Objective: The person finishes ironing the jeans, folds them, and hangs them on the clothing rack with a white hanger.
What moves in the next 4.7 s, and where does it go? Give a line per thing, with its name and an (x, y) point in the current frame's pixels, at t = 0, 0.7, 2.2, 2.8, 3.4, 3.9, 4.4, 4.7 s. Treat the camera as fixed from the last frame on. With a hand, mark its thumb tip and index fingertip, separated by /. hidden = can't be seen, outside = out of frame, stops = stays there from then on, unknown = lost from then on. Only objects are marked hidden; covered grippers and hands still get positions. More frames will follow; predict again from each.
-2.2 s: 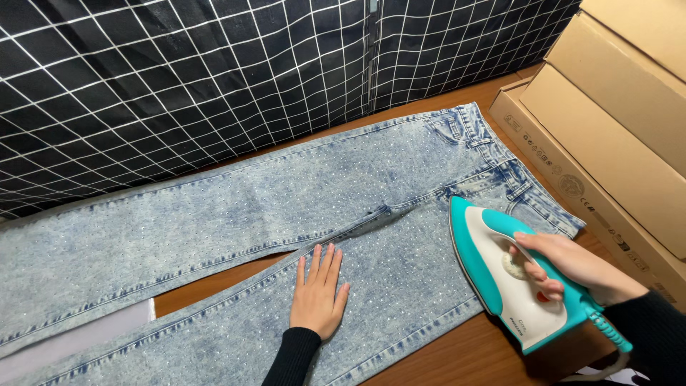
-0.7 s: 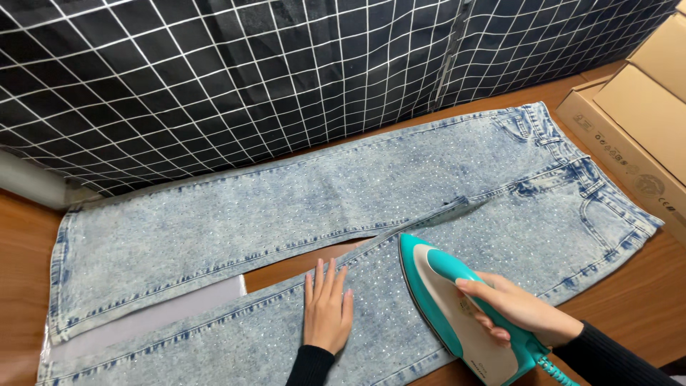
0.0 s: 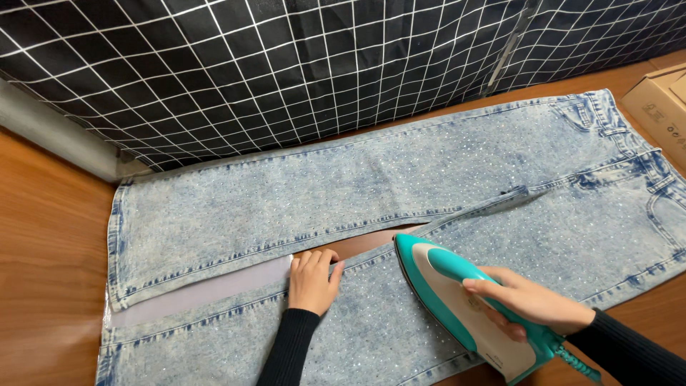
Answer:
teal and white steam iron: (472, 307) (441, 321) (388, 322) (389, 363) (350, 344) (326, 372) outside outside
left hand: (342, 264)/(335, 263) (343, 260)/(328, 266) (293, 284)/(273, 286) (292, 285)/(270, 289) (244, 302)/(227, 304) (222, 307)/(204, 314) (222, 306)/(206, 310) (205, 311)/(189, 315)
right hand: (464, 283)/(479, 299) (448, 337)/(453, 337) (387, 335)/(399, 330) outside/(413, 381) (336, 336)/(356, 347) outside/(341, 383) outside outside

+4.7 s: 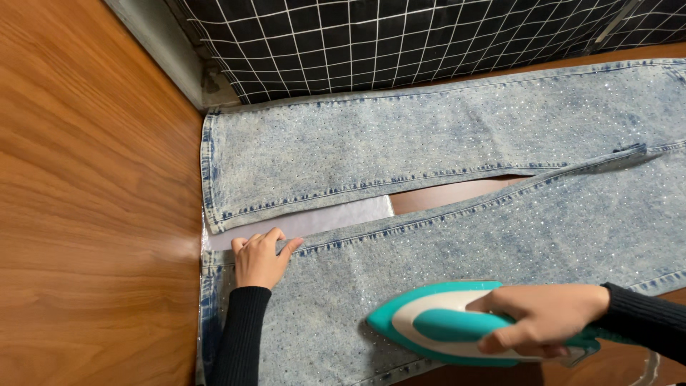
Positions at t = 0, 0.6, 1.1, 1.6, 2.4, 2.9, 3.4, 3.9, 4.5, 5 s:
teal and white steam iron: (468, 324) (397, 285) (393, 304) (419, 319) (334, 315) (340, 342) (296, 309) (282, 330) (279, 380) (280, 373)
left hand: (302, 241)/(282, 246) (280, 240)/(271, 249) (280, 240)/(270, 250) (265, 248)/(255, 246) (222, 285)/(234, 256) (217, 284)/(226, 249) (185, 247)/(189, 228) (187, 240)/(197, 226) (186, 247)/(200, 230) (181, 249)/(196, 230)
right hand: (480, 352)/(494, 348) (392, 290)/(405, 294) (395, 323)/(405, 322) (442, 362)/(407, 344) (325, 321)/(342, 326) (340, 366)/(357, 361) (281, 306)/(292, 317) (263, 339)/(283, 345) outside outside

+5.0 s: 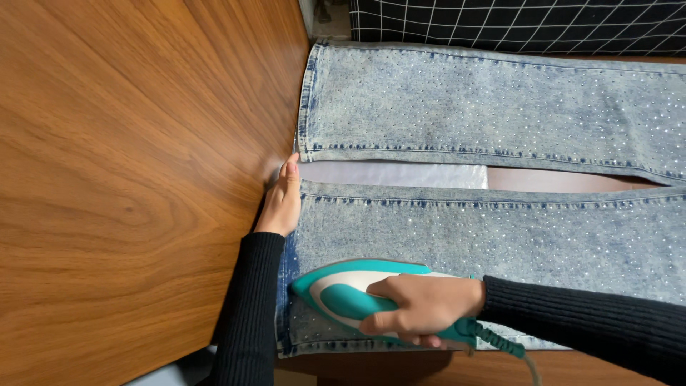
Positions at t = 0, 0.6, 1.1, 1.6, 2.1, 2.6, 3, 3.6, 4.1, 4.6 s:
teal and white steam iron: (375, 301) (400, 282) (502, 282) (594, 292) outside outside (683, 299) (616, 294) (565, 283) (485, 284)
left hand: (289, 164)/(296, 153) (321, 215)/(316, 188) (357, 218)/(341, 188) (430, 209)/(406, 178) (563, 246)/(555, 206) (568, 247)/(563, 209) (505, 221)/(496, 188) (404, 215)/(398, 187) (384, 208)/(380, 182) (326, 200)/(323, 181)
right hand: (363, 329)/(384, 327) (369, 267)/(385, 281) (477, 258)/(493, 279) (577, 264)/(593, 291) (678, 276)/outside outside (674, 277)/outside (599, 272)/(615, 296) (554, 259)/(561, 277) (465, 261)/(476, 278)

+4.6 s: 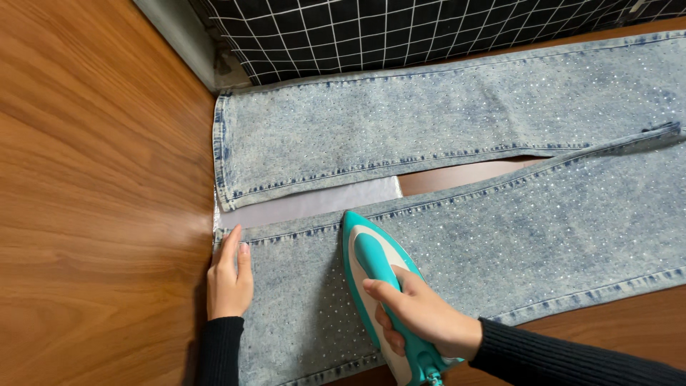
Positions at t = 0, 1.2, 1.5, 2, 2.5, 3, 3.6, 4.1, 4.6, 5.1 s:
teal and white steam iron: (386, 298) (278, 324) (272, 325) (312, 343) (492, 283) (631, 250) outside outside outside outside
left hand: (243, 248)/(240, 229) (233, 230)/(239, 234) (233, 232)/(238, 234) (234, 237)/(237, 234) (352, 220)/(340, 195) (488, 224)/(490, 190) (574, 170)/(577, 133) (674, 145)/(674, 126) (630, 174)/(646, 155) (675, 149)/(680, 144)
right hand: (364, 281)/(378, 294) (235, 344)/(257, 351) (236, 351)/(261, 354) (313, 384)/(316, 375) (491, 292)/(480, 290) (648, 254)/(644, 268) outside outside outside outside

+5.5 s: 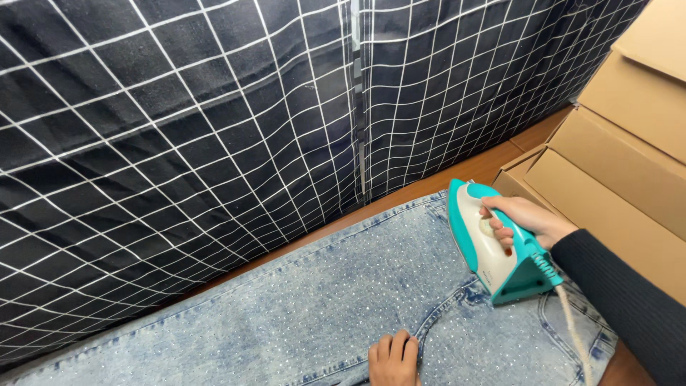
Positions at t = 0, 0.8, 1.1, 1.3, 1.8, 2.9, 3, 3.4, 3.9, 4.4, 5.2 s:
teal and white steam iron: (495, 242) (509, 242) (491, 247) (483, 266) (454, 262) (417, 275) (416, 273) (418, 273) (398, 289) (390, 294) (472, 247)
left hand: (414, 344)/(414, 346) (414, 350)/(414, 347) (411, 346)/(413, 342) (408, 347)/(413, 343) (410, 342)/(412, 343) (406, 363)/(413, 351) (404, 367)/(413, 351) (397, 370)/(408, 357) (394, 384)/(397, 381) outside/(402, 363) (395, 372)/(406, 356)
right hand: (482, 202)/(485, 214) (498, 206)/(498, 218) (483, 210)/(484, 225) (474, 229)/(474, 249) (442, 227)/(445, 242) (405, 248)/(427, 263) (404, 246)/(432, 263) (407, 239)/(421, 257) (385, 259)/(399, 273) (376, 263)/(387, 279) (464, 204)/(468, 219)

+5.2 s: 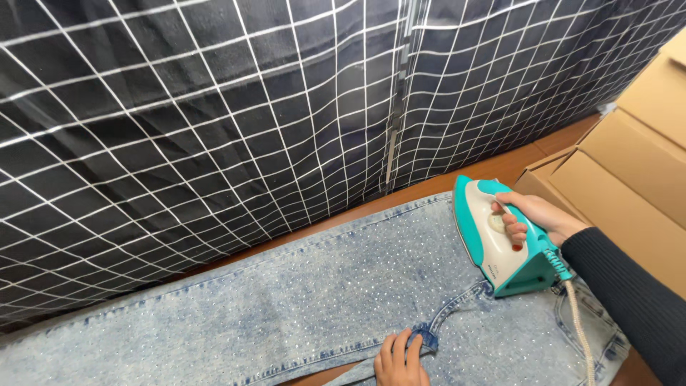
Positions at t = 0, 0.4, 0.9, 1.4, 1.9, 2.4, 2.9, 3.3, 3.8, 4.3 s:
teal and white steam iron: (499, 237) (505, 233) (472, 255) (442, 274) (423, 281) (376, 291) (335, 316) (299, 334) (280, 346) (250, 354)
left hand: (410, 354)/(422, 339) (419, 338)/(422, 334) (416, 348)/(423, 332) (399, 359)/(402, 339) (319, 378)/(318, 355) (317, 379)/(316, 356) (308, 379)/(302, 352) (284, 378)/(260, 353) outside outside
right hand: (495, 195)/(498, 209) (505, 187)/(505, 201) (462, 208)/(465, 223) (428, 230)/(430, 245) (407, 234)/(411, 250) (361, 253)/(367, 265) (315, 276)/(321, 291) (280, 293)/(288, 309) (262, 306)/(269, 320) (231, 315)/(239, 331)

